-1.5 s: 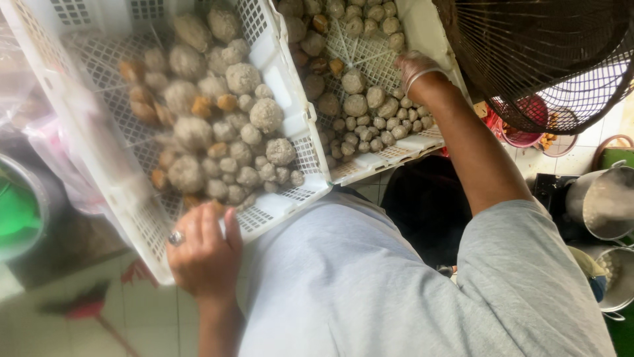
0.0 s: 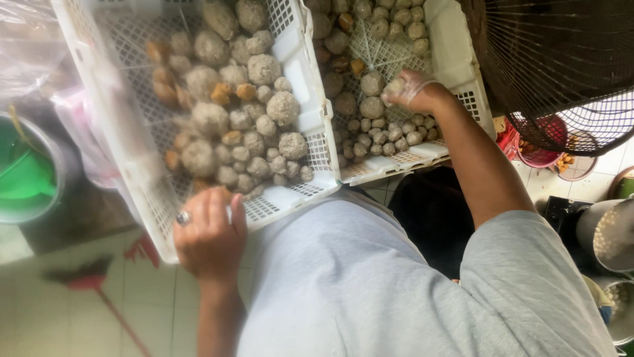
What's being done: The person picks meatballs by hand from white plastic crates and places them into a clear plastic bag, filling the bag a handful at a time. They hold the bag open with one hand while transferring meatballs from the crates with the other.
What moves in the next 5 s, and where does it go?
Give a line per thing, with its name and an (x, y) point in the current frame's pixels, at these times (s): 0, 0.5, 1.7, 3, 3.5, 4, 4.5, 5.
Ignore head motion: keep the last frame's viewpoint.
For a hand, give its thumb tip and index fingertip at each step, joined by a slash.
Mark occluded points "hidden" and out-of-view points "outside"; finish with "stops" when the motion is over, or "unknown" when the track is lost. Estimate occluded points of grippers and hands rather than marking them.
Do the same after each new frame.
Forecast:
white plastic crate of large meatballs: (206, 99) (223, 89) (113, 173) hidden hidden (286, 170) (237, 188) (195, 149)
left hand: (235, 194)/(219, 191) (246, 181)/(228, 178) (90, 283)/(85, 268) unknown
right hand: (384, 100)/(397, 78) (401, 99)/(405, 70) (343, 161)/(350, 158) (375, 189)/(382, 177) (387, 192)/(393, 180) (382, 191)/(388, 179) (371, 178)/(375, 183) (407, 148)/(407, 139)

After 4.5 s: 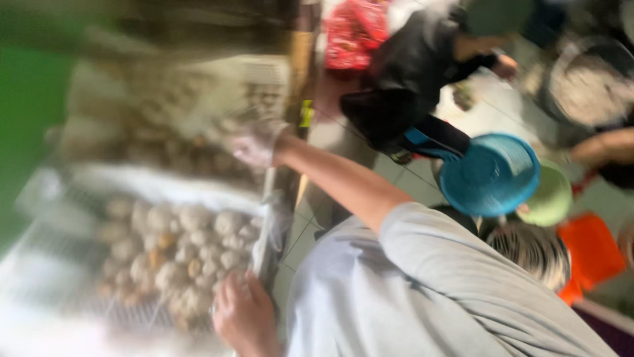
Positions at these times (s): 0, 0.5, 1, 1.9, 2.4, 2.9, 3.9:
white plastic crate of large meatballs: (154, 258) (103, 273) (116, 233) (120, 243) (119, 254) (105, 250) (103, 316)
left hand: (247, 273)/(233, 273) (205, 263)/(194, 271) (196, 231)/(189, 243) (191, 237)/(189, 249) (191, 246)/(186, 256) (180, 297)/(171, 295) outside
right hand: (237, 152)/(244, 151) (233, 113)/(229, 110) (231, 74)/(213, 73) (248, 139)/(245, 138) (244, 115)/(226, 117) (247, 103)/(235, 98) (184, 224)/(171, 229)

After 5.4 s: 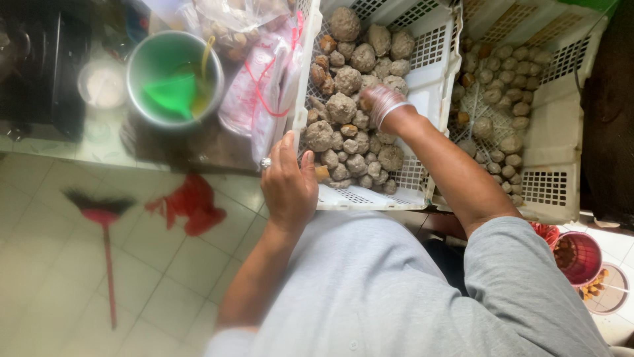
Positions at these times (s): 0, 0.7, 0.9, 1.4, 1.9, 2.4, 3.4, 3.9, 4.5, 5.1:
white plastic crate of large meatballs: (374, 99) (374, 106) (375, 104) (379, 98) (380, 98) (375, 103) (377, 106) (385, 101) (379, 96) (354, 103)
large round grey meatball: hidden (398, 91) (400, 90) (393, 74) (342, 78) (323, 91) stops
large oval grey meatball: (378, 39) (378, 39) (378, 39) (378, 39) (378, 39) (378, 39) (378, 39) (351, 24) (360, 28) (360, 28)
left hand: (309, 153)/(290, 131) (313, 153)/(298, 133) (317, 153)/(301, 132) (319, 151)/(303, 131) (317, 150)/(302, 131) (314, 152)/(299, 132) (323, 153)/(309, 134) (319, 149)/(307, 130) (312, 146)/(300, 126) (336, 155)/(317, 138)
right hand: (373, 111)/(361, 96) (396, 111)/(398, 102) (412, 96)/(413, 82) (386, 103)/(393, 76) (338, 66)/(337, 56) (386, 65)/(383, 53) (396, 170)/(392, 151) (356, 7)/outside (367, 32)/(366, 18) (534, 200)/(543, 193)

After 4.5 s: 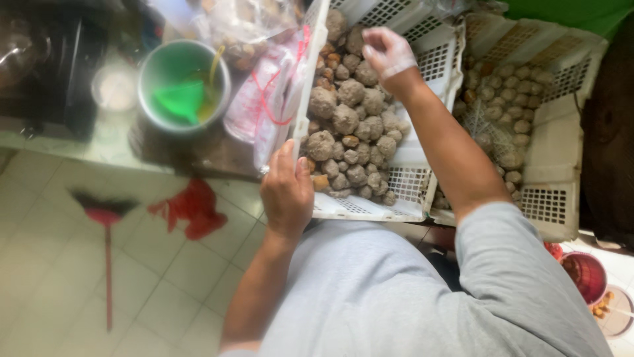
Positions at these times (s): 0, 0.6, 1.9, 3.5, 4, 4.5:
white plastic crate of large meatballs: (376, 111) (392, 118) (409, 117) (404, 133) stops
left hand: (302, 159)/(290, 139) (325, 169)/(307, 151) (337, 170)/(323, 159) unknown
right hand: (363, 49)/(362, 36) (528, 221)/(538, 214) (502, 154)/(510, 129) (481, 187)/(494, 186) (487, 186)/(499, 184) (483, 225)/(528, 163)

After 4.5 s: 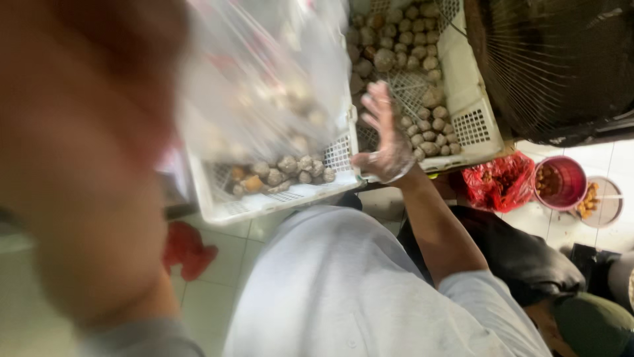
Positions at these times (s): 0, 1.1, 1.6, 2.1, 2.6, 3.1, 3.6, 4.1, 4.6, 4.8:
clear plastic bag: hidden (453, 148) (436, 141) (430, 133) (468, 116) (423, 136) (340, 124) (383, 112) (408, 80) (375, 78)
right hand: (357, 159)/(384, 89) (465, 124)/(484, 103) (445, 130)/(444, 123) (460, 128)/(461, 115) (494, 118)/(492, 104) (440, 102)/(453, 83) (438, 133)/(437, 98) (420, 151)/(417, 112) (412, 134)/(409, 113) (421, 121)/(415, 116)

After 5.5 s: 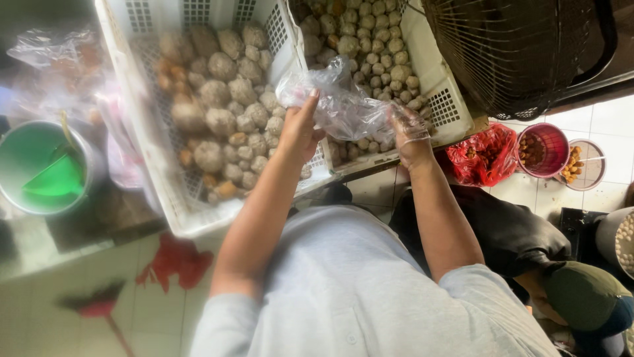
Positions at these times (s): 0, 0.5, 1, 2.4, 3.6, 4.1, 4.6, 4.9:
clear plastic bag: (339, 102) (306, 139) (274, 129) (284, 138) (270, 136) (262, 141) (246, 154) (269, 160)
left hand: (313, 91)/(320, 97) (329, 135)/(336, 80) (215, 95)/(220, 69) (261, 144)/(267, 143) (252, 150)/(253, 139) (239, 156)/(238, 148) (257, 170)/(258, 165) (226, 175)/(223, 166)
right hand: (388, 107)/(384, 97) (321, 185)/(313, 186) (347, 173)/(337, 167) (303, 160)/(293, 159) (260, 145)/(251, 143) (305, 166)/(303, 160) (271, 143)/(258, 141) (309, 148)/(300, 143)

